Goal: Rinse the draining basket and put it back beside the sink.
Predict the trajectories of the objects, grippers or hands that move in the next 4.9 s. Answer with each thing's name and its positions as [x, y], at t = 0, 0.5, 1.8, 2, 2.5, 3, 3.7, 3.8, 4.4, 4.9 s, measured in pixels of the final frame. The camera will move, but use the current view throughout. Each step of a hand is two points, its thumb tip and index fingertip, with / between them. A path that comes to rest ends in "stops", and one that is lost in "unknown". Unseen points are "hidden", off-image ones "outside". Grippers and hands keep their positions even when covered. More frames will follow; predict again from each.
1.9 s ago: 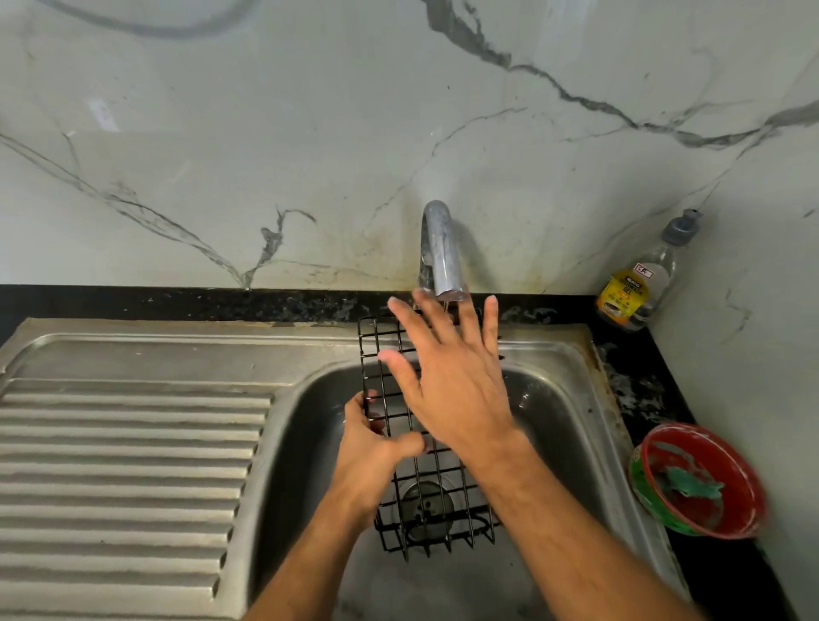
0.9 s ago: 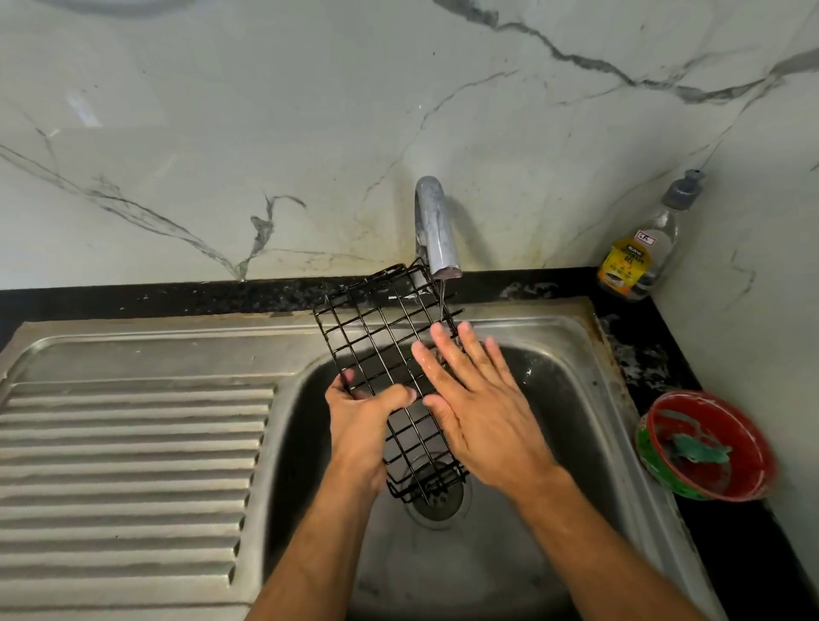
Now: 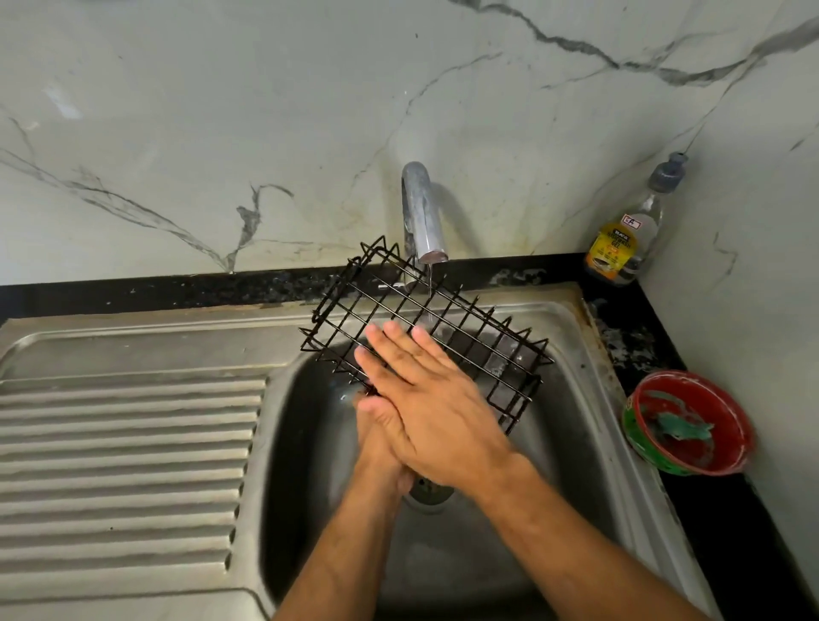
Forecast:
black wire draining basket: [422, 339] [387, 322] [407, 371] [422, 363] [423, 350] [399, 371] [394, 358] [406, 332] [406, 334] [408, 339]
left hand: [398, 364]/[397, 360] [416, 350]/[373, 367] [346, 353]/[334, 356] [366, 363]/[336, 345] [373, 359]/[334, 328] [360, 380]/[317, 347] [337, 353]/[337, 368] [343, 337]/[347, 351] [334, 357]/[354, 361] [346, 369]/[361, 381]
right hand: [363, 391]/[361, 340] [412, 364]/[447, 290] [438, 411]/[447, 325] [402, 333]/[437, 282] [342, 343]/[359, 292] [430, 307]/[460, 272] [432, 308]/[483, 255] [392, 335]/[440, 272] [364, 410]/[355, 344] [370, 428]/[356, 376]

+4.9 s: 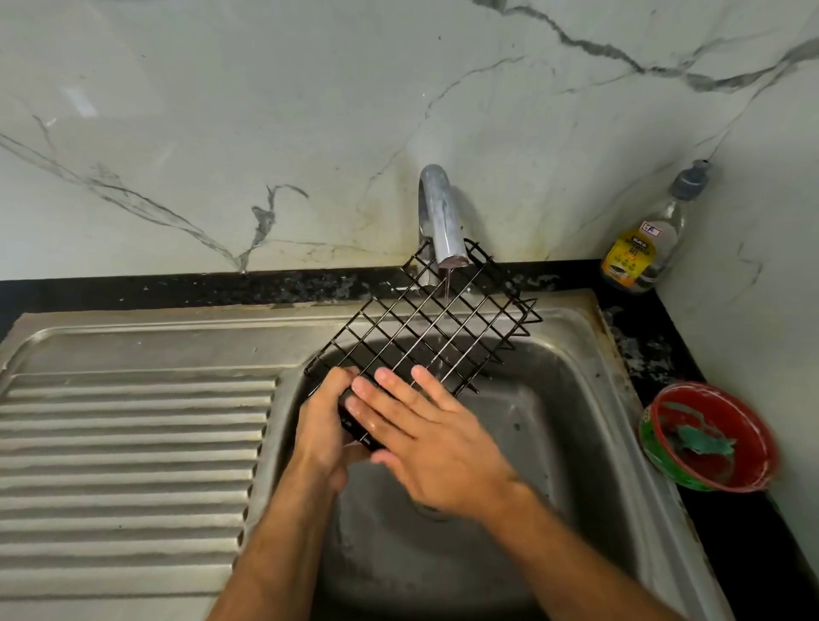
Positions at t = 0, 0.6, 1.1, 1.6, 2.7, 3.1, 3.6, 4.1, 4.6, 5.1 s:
black wire draining basket: [422, 343] [399, 328] [381, 338] [419, 372] [440, 331] [484, 304] [477, 307] [455, 333] [454, 342] [456, 352]
left hand: [359, 373]/[373, 385] [346, 387]/[373, 402] [350, 398]/[380, 399] [371, 430]/[392, 441] [442, 371]/[430, 308] [472, 385]/[487, 318] [467, 319]/[466, 253] [475, 355]/[427, 267] [455, 358]/[430, 277] [442, 337]/[375, 286]
right hand: [383, 433]/[369, 380] [392, 373]/[423, 313] [367, 442]/[373, 375] [422, 336]/[508, 296] [457, 343]/[523, 336] [512, 326]/[542, 346] [492, 324]/[524, 347] [474, 344]/[528, 359] [479, 345]/[529, 357] [473, 339]/[536, 292]

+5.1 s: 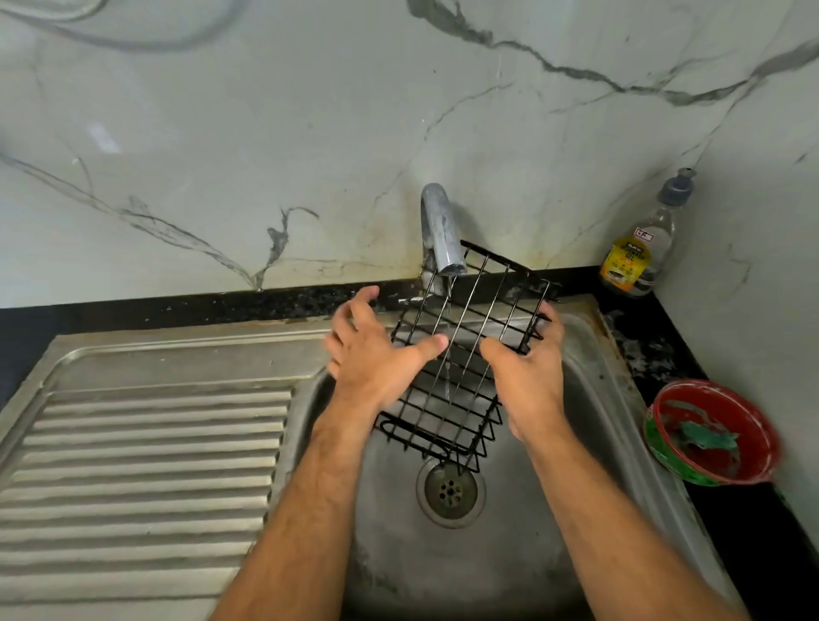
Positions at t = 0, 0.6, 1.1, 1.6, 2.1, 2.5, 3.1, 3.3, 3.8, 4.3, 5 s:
black wire draining basket: [461, 356] [426, 369] [426, 360] [417, 354] [437, 402] [424, 395] [420, 386] [403, 361] [417, 360] [452, 364] [452, 352]
left hand: [447, 342]/[382, 296] [401, 324]/[362, 337] [393, 339]/[372, 352] [389, 343]/[365, 368] [443, 361]/[391, 341] [431, 377]/[364, 343] [422, 365]/[366, 354] [397, 349]/[359, 357] [397, 354]/[369, 361] [361, 324]/[370, 341] [405, 335]/[351, 320]
right hand: [477, 343]/[535, 297] [419, 372]/[445, 304] [389, 380]/[395, 314] [420, 383]/[435, 320] [367, 327]/[359, 293] [413, 311]/[404, 283] [428, 338]/[453, 281] [428, 394]/[430, 329] [445, 312]/[443, 283] [423, 340]/[449, 285] [413, 362]/[418, 304]

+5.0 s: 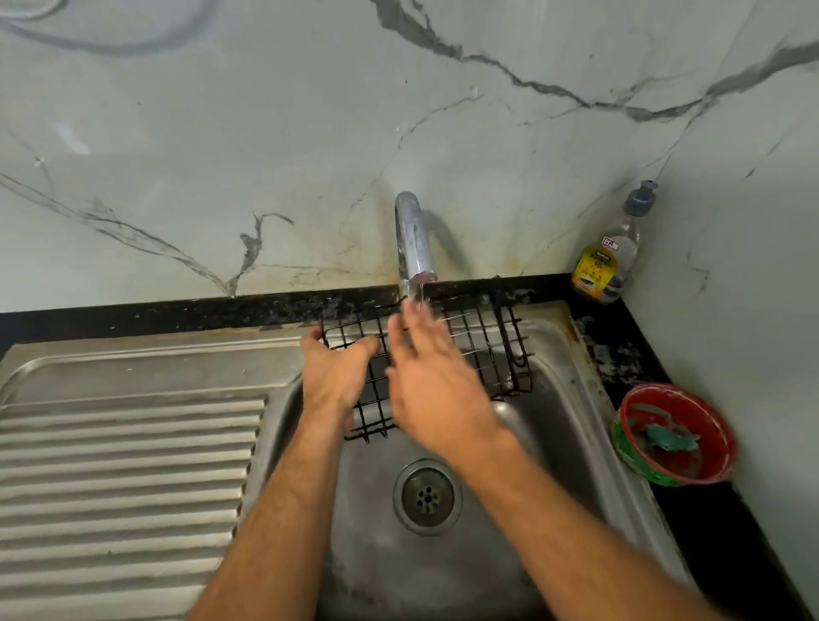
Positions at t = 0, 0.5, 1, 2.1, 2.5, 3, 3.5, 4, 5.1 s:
black wire draining basket: [426, 359] [419, 355] [430, 374] [388, 392] [391, 400] [421, 431] [433, 441] [448, 453] [449, 477]
chrome tap handle: [385, 307] [385, 307] [385, 307] [385, 307] [385, 307] [385, 307] [384, 307] [400, 304] [407, 300]
left hand: [379, 342]/[325, 328] [372, 348]/[318, 331] [404, 349]/[342, 306] [319, 402]/[318, 390] [253, 373]/[309, 366] [323, 442]/[347, 410] [339, 469]/[350, 409] [361, 477]/[367, 416] [439, 562]/[507, 486]
right hand: [386, 370]/[392, 311] [443, 342]/[444, 336] [368, 325]/[372, 277] [425, 356]/[462, 284] [512, 332]/[476, 324] [505, 346]/[492, 359] [398, 299]/[397, 294] [397, 294]/[397, 299] [478, 423]/[455, 464]

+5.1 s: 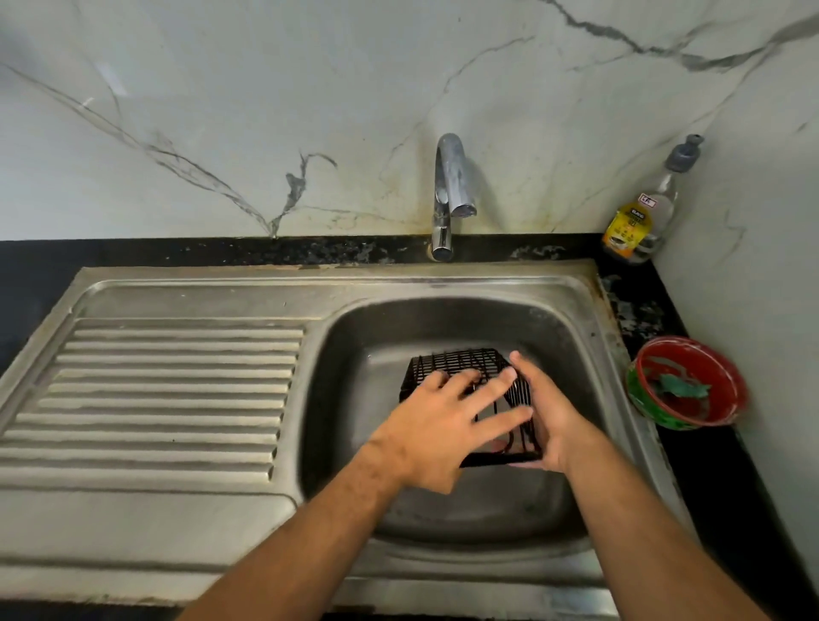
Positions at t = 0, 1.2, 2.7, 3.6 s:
black wire draining basket: [470, 403] [435, 408] [14, 399] [16, 397]
left hand: [455, 473]/[523, 412] [418, 414]/[386, 372] outside outside
right hand: [500, 358]/[475, 394] [462, 422]/[490, 353] [45, 406]/[104, 343] [8, 393]/[87, 334]

